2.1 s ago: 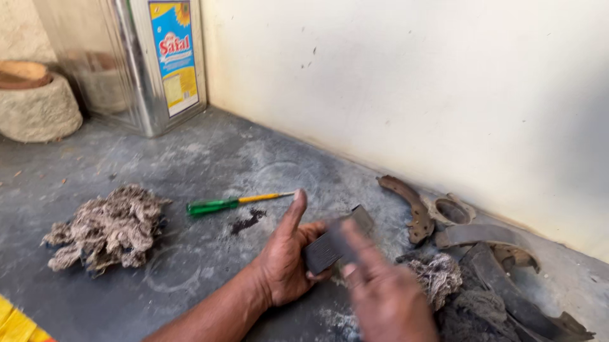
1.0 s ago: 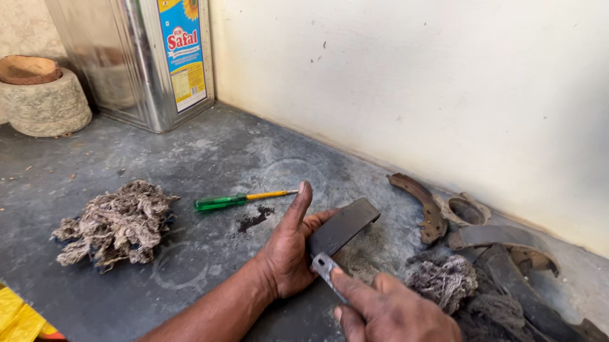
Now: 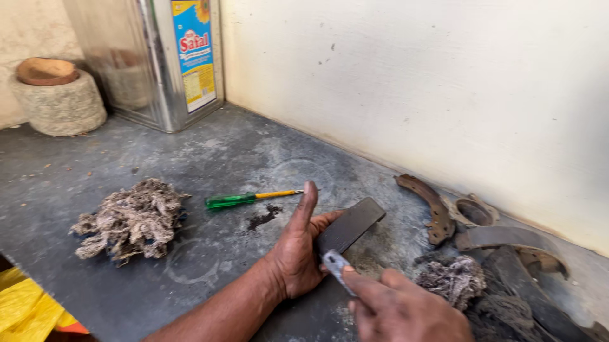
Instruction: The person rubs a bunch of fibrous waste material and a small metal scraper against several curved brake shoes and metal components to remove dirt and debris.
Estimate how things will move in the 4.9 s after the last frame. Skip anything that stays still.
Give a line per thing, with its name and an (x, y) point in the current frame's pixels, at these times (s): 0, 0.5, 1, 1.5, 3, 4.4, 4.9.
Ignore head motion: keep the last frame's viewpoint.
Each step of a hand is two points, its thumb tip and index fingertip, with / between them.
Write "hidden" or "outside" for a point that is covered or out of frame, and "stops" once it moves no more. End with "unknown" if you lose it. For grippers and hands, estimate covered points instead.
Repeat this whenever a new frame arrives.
dark curved brake shoe: (349, 227) (348, 227) (350, 225) (354, 228) (354, 224) (379, 254) (379, 261)
flat metal scraper: (341, 271) (336, 266) (343, 268) (358, 272) (352, 271) (408, 256) (390, 266)
left hand: (302, 188)/(374, 220) (305, 188)/(361, 219) (310, 187)/(362, 217) (311, 187)/(362, 219) (312, 187)/(362, 214) (358, 280)/(363, 262) (358, 285)/(358, 267)
right hand: (361, 308)/(350, 279) (338, 288)/(333, 259) (353, 296)/(352, 268) (368, 299)/(362, 276) (358, 292)/(353, 269) (399, 269)/(417, 243) (388, 276)/(388, 265)

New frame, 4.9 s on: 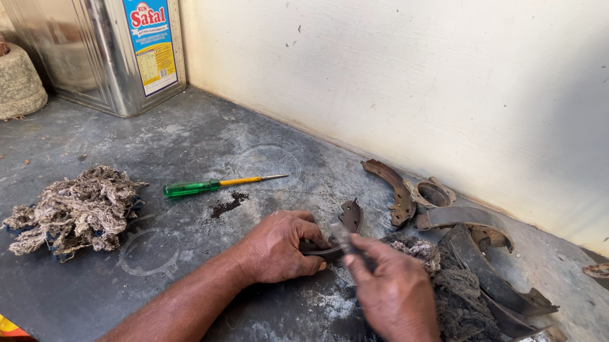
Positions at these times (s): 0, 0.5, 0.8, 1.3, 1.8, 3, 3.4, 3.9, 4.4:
dark curved brake shoe: (343, 246) (340, 247) (339, 245) (336, 251) (350, 225) (338, 226) (327, 244) (340, 223) (344, 223)
flat metal scraper: (354, 250) (359, 247) (360, 248) (352, 249) (342, 254) (343, 245) (345, 243) (338, 252) (325, 256)
left hand: (322, 270)/(323, 252) (323, 270)/(319, 255) (324, 270)/(320, 255) (325, 269)/(313, 253) (324, 269)/(310, 250) (320, 269)/(302, 238) (321, 271)/(304, 223) (315, 271)/(312, 192) (317, 270)/(318, 193)
right hand: (351, 260)/(352, 249) (355, 260)/(362, 245) (354, 259)/(362, 244) (354, 268)/(355, 258) (337, 262)/(343, 241) (341, 264)/(347, 248) (344, 259)/(352, 242) (335, 264)/(340, 250) (320, 264)/(326, 239)

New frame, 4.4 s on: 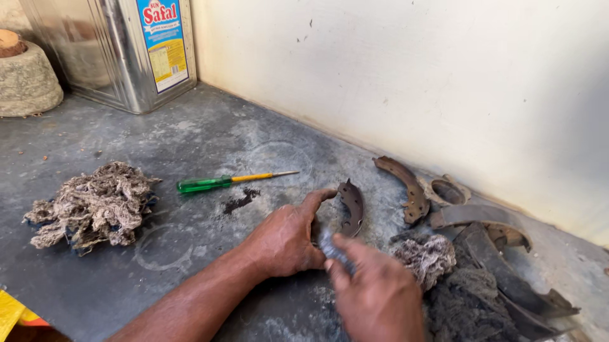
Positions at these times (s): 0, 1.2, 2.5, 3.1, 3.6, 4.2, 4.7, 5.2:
dark curved brake shoe: (354, 220) (348, 218) (342, 245) (336, 245) (338, 245) (338, 248) (341, 256) (340, 248)
flat metal scraper: (335, 253) (351, 245) (369, 242) (369, 243) (366, 237) (368, 239) (384, 246) (370, 238)
left hand: (327, 267)/(328, 190) (322, 272)/(323, 183) (316, 272)/(331, 185) (322, 267)/(326, 222) (327, 263)/(328, 238) (323, 265)/(328, 238) (322, 273)/(325, 244) (329, 269)/(327, 243)
right hand: (330, 261)/(336, 237) (357, 266)/(357, 254) (362, 249)/(373, 228) (363, 255)/(374, 239) (363, 250)/(368, 234) (371, 256)/(374, 242) (372, 245)/(384, 228) (372, 257)/(375, 245)

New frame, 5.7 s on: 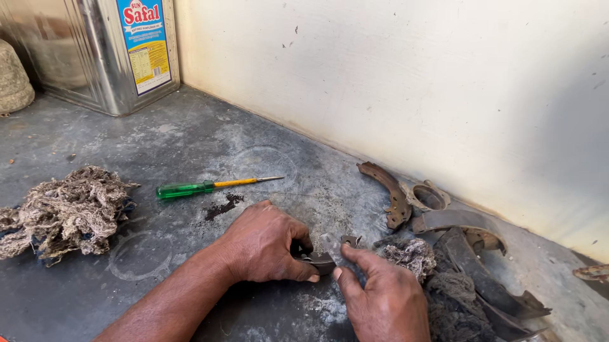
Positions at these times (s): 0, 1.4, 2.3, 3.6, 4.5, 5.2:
flat metal scraper: (341, 258) (359, 254) (400, 249) (344, 258) (345, 256) (419, 237)
left hand: (313, 284)/(302, 253) (307, 281)/(316, 211) (336, 280)/(320, 242) (321, 279)/(311, 254) (325, 276)/(306, 257) (330, 284)/(300, 256)
right hand: (338, 257)/(342, 234) (345, 257)/(358, 239) (381, 253)/(391, 246) (339, 272)/(347, 241) (342, 267)/(348, 238) (403, 248)/(415, 228)

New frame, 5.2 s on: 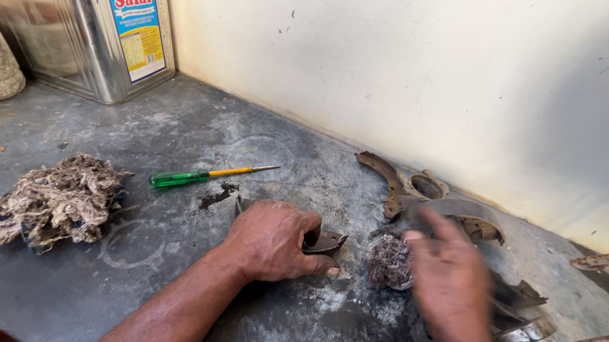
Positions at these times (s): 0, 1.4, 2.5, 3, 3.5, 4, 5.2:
dark curved brake shoe: (319, 245) (266, 223) (285, 251) (260, 283) (246, 298) (278, 299) (263, 299)
flat metal scraper: (423, 228) (458, 307) stops
small wad of fibrous cotton waste: (391, 261) (269, 248) (343, 247) (304, 275) (265, 265) (301, 232) (280, 257)
left hand: (330, 274)/(300, 246) (281, 191)/(275, 175) (282, 191)/(276, 168) (284, 160)/(290, 167) (297, 175)/(308, 176) (308, 201)/(306, 193) (310, 215)/(308, 200)
right hand: (404, 238)/(417, 219) (285, 258)/(278, 239) (356, 270)/(349, 251) (323, 274)/(316, 262) (284, 271)/(276, 251) (296, 243)/(303, 225) (298, 265)/(290, 242)

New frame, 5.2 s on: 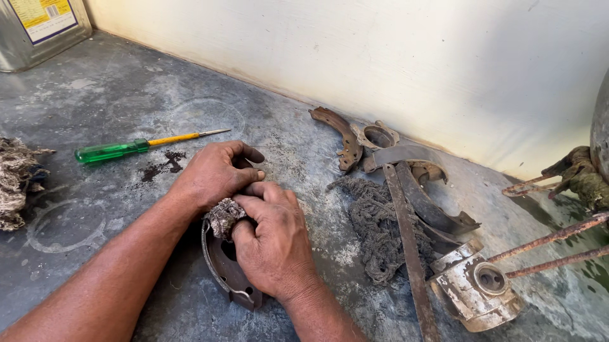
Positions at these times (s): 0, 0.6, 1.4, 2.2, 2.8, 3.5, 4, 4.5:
dark curved brake shoe: (219, 261) (220, 239) (224, 238) (226, 211) (208, 272) (201, 219) hidden hidden
small wad of fibrous cotton waste: (226, 218) (239, 262) (251, 265) (205, 248) (195, 249) (290, 170) (265, 181) (307, 178)
left hand: (259, 175)/(258, 160) (260, 171)/(254, 157) (257, 172)/(251, 150) (259, 176)/(253, 155) (259, 178)/(253, 156) (211, 81)/(237, 88) (194, 132)/(287, 151) (158, 135)/(266, 173)
right hand: (246, 223)/(239, 203) (259, 254)/(239, 244) (283, 274)/(268, 279) (225, 266)/(220, 250) (217, 263)/(216, 251) (306, 170)/(302, 154) (270, 195)/(272, 168) (309, 178)/(313, 170)

